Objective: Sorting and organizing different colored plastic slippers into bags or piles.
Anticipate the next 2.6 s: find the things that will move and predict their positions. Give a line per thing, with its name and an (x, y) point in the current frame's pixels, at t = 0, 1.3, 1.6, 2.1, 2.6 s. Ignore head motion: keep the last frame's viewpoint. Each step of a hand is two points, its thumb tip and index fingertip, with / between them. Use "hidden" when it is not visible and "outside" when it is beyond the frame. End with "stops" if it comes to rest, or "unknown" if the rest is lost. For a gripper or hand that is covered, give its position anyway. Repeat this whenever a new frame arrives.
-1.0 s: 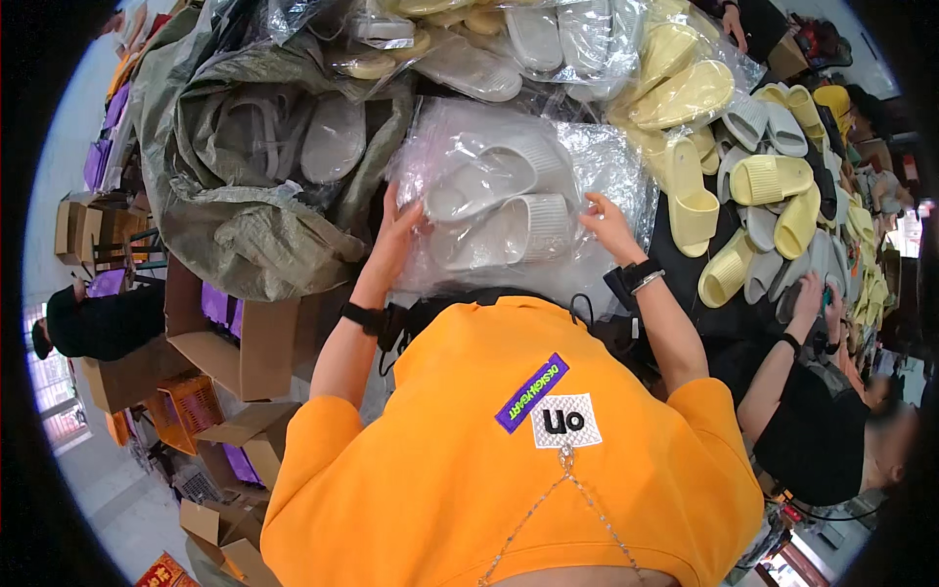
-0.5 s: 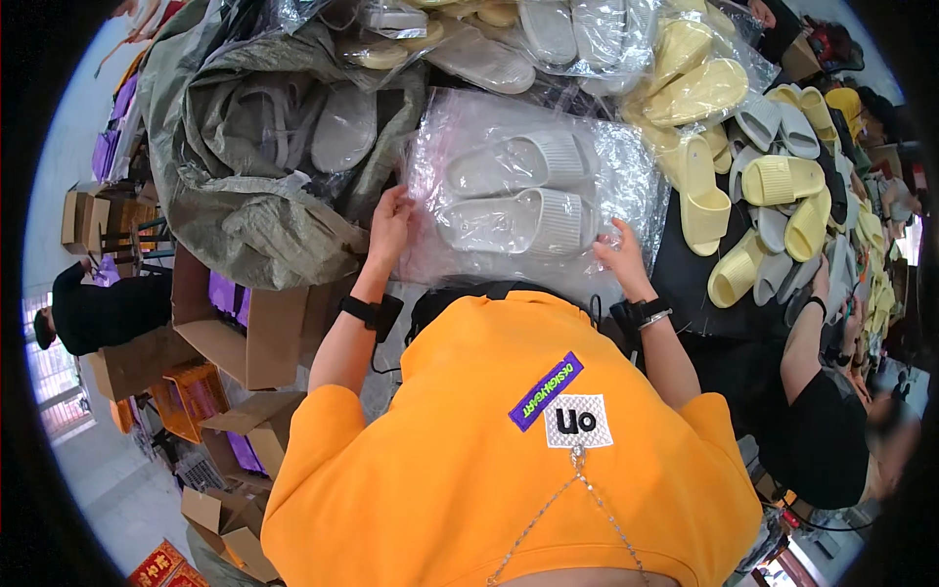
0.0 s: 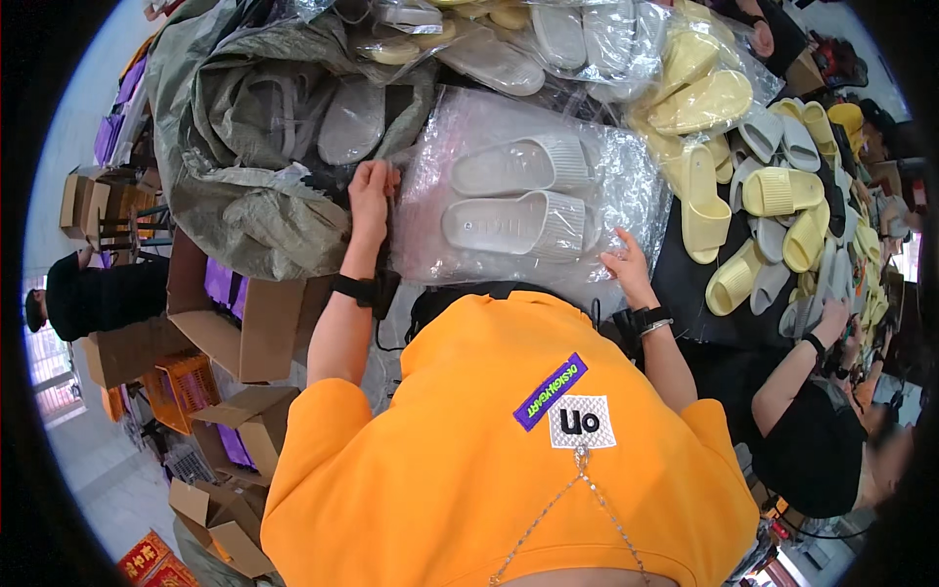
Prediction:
pair of light gray slippers: (521, 195) (445, 178) (370, 113) (570, 218) (453, 147)
clear plastic bag: (528, 191) (541, 200) (539, 203) (543, 195) (548, 207)
left hand: (386, 164)/(394, 170) (415, 180)/(421, 166) (374, 128)/(369, 109) (563, 213)/(569, 201) (434, 148)/(435, 139)
right hand: (602, 256)/(614, 230) (644, 260)/(635, 262) (652, 264)/(643, 268) (599, 279)/(598, 269) (604, 290)/(608, 278)

